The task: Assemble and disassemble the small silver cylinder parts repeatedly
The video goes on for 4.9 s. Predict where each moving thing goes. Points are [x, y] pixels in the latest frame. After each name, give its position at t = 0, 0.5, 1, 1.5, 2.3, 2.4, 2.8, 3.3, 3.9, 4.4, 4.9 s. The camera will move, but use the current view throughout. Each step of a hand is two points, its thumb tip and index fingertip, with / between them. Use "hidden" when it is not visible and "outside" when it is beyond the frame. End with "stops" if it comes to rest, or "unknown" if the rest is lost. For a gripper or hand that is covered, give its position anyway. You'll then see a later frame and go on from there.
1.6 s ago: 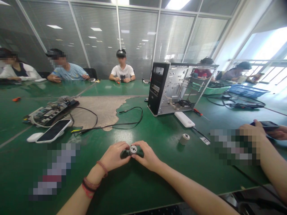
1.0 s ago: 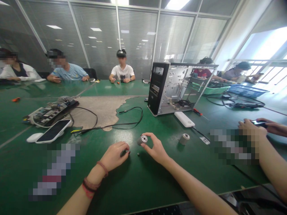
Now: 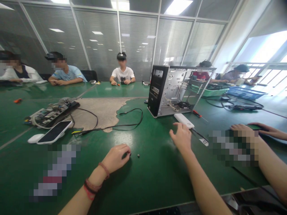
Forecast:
silver metal cylinder: [184, 140] [184, 140] [184, 140] [184, 140] [184, 140] [184, 140] [184, 140] [180, 141] [138, 144] [145, 143] [142, 146]
tiny metal insert: [138, 155] [138, 155] [162, 131] [182, 129] [180, 131] [180, 131] hidden hidden hidden hidden hidden
right hand: [171, 131]/[173, 126] [139, 157]/[139, 154] [164, 132]/[162, 131] [184, 130]/[183, 130] [181, 130]/[181, 130] [181, 130]/[182, 128] [185, 139]/[189, 133] [180, 142]/[183, 136] [141, 140]/[141, 136] [146, 138]/[143, 140] [143, 141]/[141, 143]

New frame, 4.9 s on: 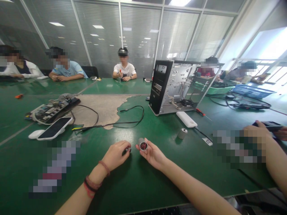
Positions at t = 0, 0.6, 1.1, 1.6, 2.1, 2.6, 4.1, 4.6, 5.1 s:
silver metal cylinder: [143, 145] [138, 150] [136, 151] [136, 151] [135, 152] [135, 153] [133, 152] [133, 151] [145, 144]
left hand: [128, 150]/[131, 150] [128, 151]/[132, 146] [134, 157]/[136, 148] [136, 157]/[137, 149] [133, 156]/[137, 150] [134, 158]/[139, 151] [135, 157]/[135, 150] [128, 145]/[130, 145] [128, 147]/[130, 146]
right hand: [144, 139]/[142, 141] [141, 143]/[139, 144] [137, 156]/[137, 147] [137, 158]/[136, 142] [143, 152]/[142, 143] [144, 151]/[141, 150] [141, 160]/[139, 155] [134, 159]/[132, 148] [144, 148]/[143, 140]

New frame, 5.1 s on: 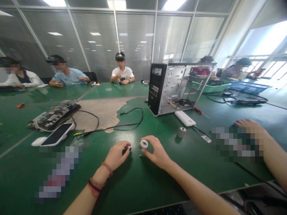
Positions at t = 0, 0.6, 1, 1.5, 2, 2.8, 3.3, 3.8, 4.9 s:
silver metal cylinder: [181, 132] [181, 132] [181, 132] [181, 132] [181, 132] [181, 132] [182, 130] [162, 133] [136, 151]
silver metal cylinder: [143, 145] [188, 142] stops
tiny metal insert: [140, 156] [140, 156] [140, 156] [138, 156] [192, 133] [190, 129] hidden hidden hidden
left hand: [128, 149]/[130, 148] [127, 150]/[129, 149] [127, 151]/[131, 150] [127, 151]/[131, 150] [127, 151]/[131, 149] [127, 150]/[130, 148] [127, 150]/[130, 149] [128, 151]/[131, 151] [135, 158]/[136, 151]
right hand: [143, 149]/[142, 141] [186, 143]/[187, 139] [180, 138]/[184, 131] [141, 159]/[139, 158] [193, 136]/[190, 134] [191, 131]/[189, 130] [179, 132]/[184, 131] [163, 135]/[162, 131] [138, 158]/[137, 144]

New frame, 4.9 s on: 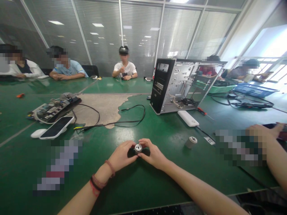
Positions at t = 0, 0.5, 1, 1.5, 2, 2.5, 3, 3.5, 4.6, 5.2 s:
left hand: [137, 156]/[138, 149] [136, 155]/[138, 149] [136, 155]/[137, 148] [136, 150]/[135, 153] [137, 149]/[136, 155] [136, 147]/[136, 154] [139, 158]/[139, 153] [137, 157]/[141, 148] [137, 156]/[138, 151] [135, 155]/[137, 149]
right hand: [140, 156]/[139, 142] [139, 156]/[140, 146] [140, 155]/[138, 148] [143, 144]/[142, 143] [144, 142]/[141, 145] [144, 143]/[144, 143] [141, 157]/[140, 149] [140, 159]/[141, 145] [139, 149]/[137, 149] [144, 154]/[144, 154]

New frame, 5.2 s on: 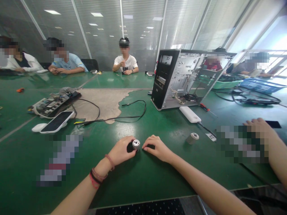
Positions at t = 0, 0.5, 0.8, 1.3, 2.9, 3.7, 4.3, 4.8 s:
silver metal cylinder: [136, 145] [136, 144] [136, 145] [136, 144] hidden [187, 129] stops
tiny metal insert: [143, 149] [144, 148] hidden hidden [144, 148] [144, 148] [191, 122] [187, 125]
left hand: [135, 150]/[137, 145] [135, 150]/[138, 144] [131, 150]/[137, 143] [127, 146]/[134, 145] [130, 143]/[135, 141] [129, 143]/[135, 139] [128, 143]/[135, 141] [129, 142]/[134, 143]
right hand: [144, 149]/[144, 149] [145, 149]/[143, 146] [137, 151]/[137, 141] [135, 151]/[135, 142] unknown

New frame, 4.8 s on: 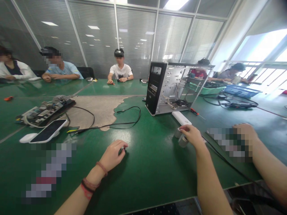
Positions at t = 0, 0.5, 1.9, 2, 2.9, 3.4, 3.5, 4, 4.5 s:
silver metal cylinder: [183, 141] [183, 141] [133, 148] [134, 148] [134, 148] [134, 150] [135, 149] [141, 144] [136, 146]
left hand: [123, 149]/[129, 148] [124, 149]/[129, 149] [128, 154]/[132, 148] [128, 154]/[132, 147] [127, 151]/[132, 149] [125, 151]/[131, 148] stops
right hand: [181, 129]/[180, 129] [188, 137]/[188, 131] [135, 155]/[132, 146] [135, 155]/[132, 147] [136, 148]/[138, 141] [137, 145]/[135, 146] [138, 144]/[135, 146] [142, 141]/[138, 143] [140, 143]/[140, 141]

